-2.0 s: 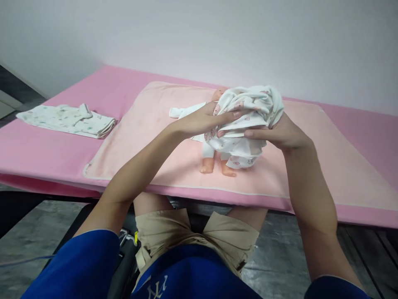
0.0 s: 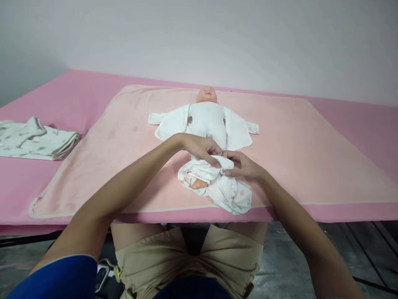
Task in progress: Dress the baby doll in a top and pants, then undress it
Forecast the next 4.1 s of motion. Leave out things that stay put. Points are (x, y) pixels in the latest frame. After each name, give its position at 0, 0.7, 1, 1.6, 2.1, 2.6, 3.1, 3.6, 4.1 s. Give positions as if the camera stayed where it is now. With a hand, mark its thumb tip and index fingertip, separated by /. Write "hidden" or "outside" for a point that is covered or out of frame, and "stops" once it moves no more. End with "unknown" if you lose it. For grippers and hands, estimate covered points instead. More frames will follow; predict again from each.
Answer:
white baby pants with pink print: (216, 183) (212, 175) (213, 171) (213, 171) (215, 172) (213, 173) (211, 170) stops
left hand: (217, 171)/(212, 162) (215, 164)/(217, 163) (218, 153)/(213, 153) (223, 157)/(213, 159) (222, 173)/(220, 167) (217, 173)/(216, 168) (206, 170)/(218, 163) (201, 169)/(215, 161) (208, 171)/(216, 168)
right hand: (224, 175)/(225, 166) (221, 161)/(217, 162) (218, 169)/(212, 161) (215, 157)/(218, 154) (216, 155)/(224, 155) (215, 157)/(220, 157) (219, 183)/(218, 173) (227, 197)/(208, 168) (215, 190)/(207, 156)

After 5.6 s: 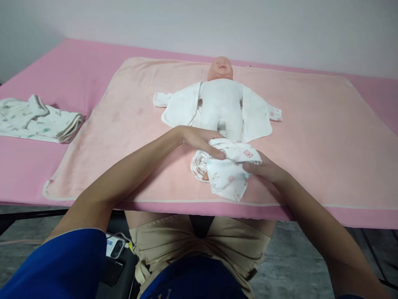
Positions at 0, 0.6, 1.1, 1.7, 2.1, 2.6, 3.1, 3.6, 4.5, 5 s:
white baby pants with pink print: (226, 168) (228, 158) (226, 157) (231, 177) (235, 172) (240, 173) (231, 167) (231, 166) (228, 169) (221, 167)
left hand: (219, 168)/(230, 163) (224, 160)/(238, 153) (228, 166)/(230, 159) (230, 172)/(230, 162) (232, 173)/(241, 158) (235, 173)/(240, 162) (233, 175)/(242, 153) (226, 175)/(237, 150) (225, 169)/(229, 150) (223, 154)/(223, 140)
right hand: (239, 168)/(227, 165) (242, 177)/(239, 175) (232, 171)/(222, 149) (239, 185)/(245, 183) (248, 181)/(251, 174) (249, 178)/(255, 173) (245, 174)/(245, 161) (244, 173)/(239, 158) (252, 183)/(244, 162) (228, 164)/(234, 153)

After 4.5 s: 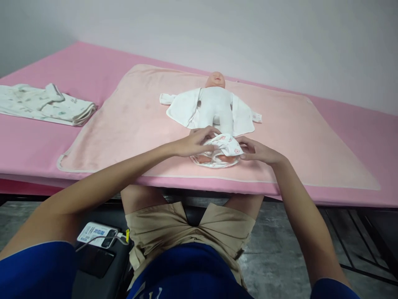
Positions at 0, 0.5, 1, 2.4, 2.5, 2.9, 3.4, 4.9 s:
white baby pants with pink print: (220, 149) (215, 147) (212, 144) (212, 133) (213, 132) (213, 130) stops
left hand: (219, 147)/(221, 137) (217, 136)/(217, 128) (204, 126)/(192, 129) (202, 102)/(198, 116) (203, 104)/(197, 114) (206, 100)/(197, 110) (205, 96)/(205, 108) (205, 92)/(201, 102)
right hand: (237, 157)/(232, 146) (221, 141)/(225, 137) (224, 129)/(231, 132) (227, 109)/(230, 119) (225, 113)/(230, 120) (225, 101)/(227, 110) (227, 102)/(226, 111) (230, 98)/(226, 108)

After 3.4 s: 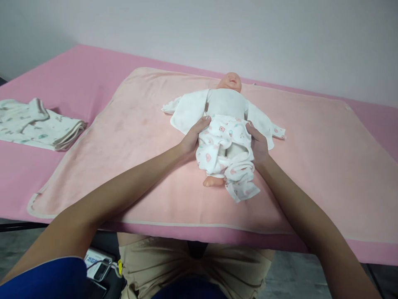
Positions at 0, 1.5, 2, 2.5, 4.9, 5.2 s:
white baby pants with pink print: (226, 153) (223, 151) (223, 146) (222, 145) (224, 140) (225, 139)
baby doll: (227, 108) (227, 107) (226, 102) (228, 98) (228, 94) (229, 90)
left hand: (216, 116)/(215, 127) (216, 108)/(210, 117) (218, 100)/(209, 110) (216, 100)/(217, 110) unknown
right hand: (245, 121)/(242, 130) (249, 114)/(243, 125) (243, 107)/(245, 120) (247, 104)/(239, 114) (240, 97)/(244, 102) (239, 115)/(239, 112)

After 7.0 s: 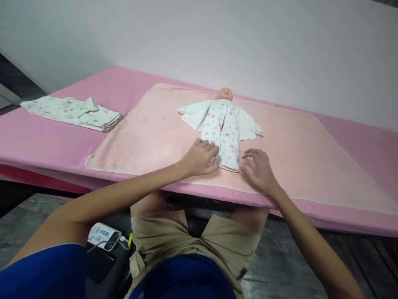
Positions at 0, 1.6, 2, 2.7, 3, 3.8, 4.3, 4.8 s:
white baby pants with pink print: (221, 135) (218, 135) (218, 132) (224, 123) (220, 134) stops
left hand: (213, 157)/(213, 154) (206, 132)/(204, 135) (215, 140)/(214, 136) (208, 123)/(205, 129) (206, 155)/(203, 150) (198, 134)/(202, 131) (200, 135)/(198, 135) (189, 121)/(182, 119)
right hand: (242, 165)/(243, 158) (233, 140)/(234, 145) (225, 141)/(227, 146) (248, 123)/(241, 127) (231, 159)/(236, 155) (239, 144)/(236, 144) (237, 144)/(236, 146) (250, 140)/(256, 142)

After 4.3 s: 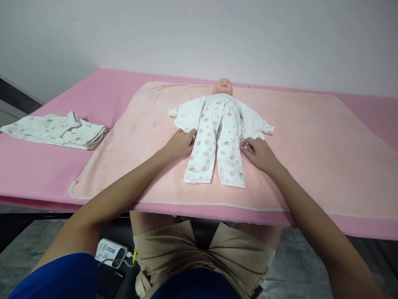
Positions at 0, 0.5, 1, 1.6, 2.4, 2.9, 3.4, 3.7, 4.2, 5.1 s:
white baby pants with pink print: (218, 140) (218, 140) (218, 140) (218, 140) (227, 153) (219, 160) stops
white baby top with pink print: (190, 114) (191, 113) (219, 110) (219, 112) (221, 108) (221, 115) (217, 112) (217, 107) (216, 105) (216, 114)
left hand: (197, 141)/(196, 141) (184, 124)/(176, 123) (210, 127)/(210, 119) (203, 134)/(196, 138) (211, 139)/(210, 140) (199, 140)/(191, 143) (196, 140)/(196, 140) (211, 135)/(207, 129) (220, 133)/(218, 130) (221, 114)/(219, 115)
right hand: (242, 148)/(242, 149) (258, 140)/(266, 142) (230, 131)/(233, 130) (237, 138)/(243, 145) unknown

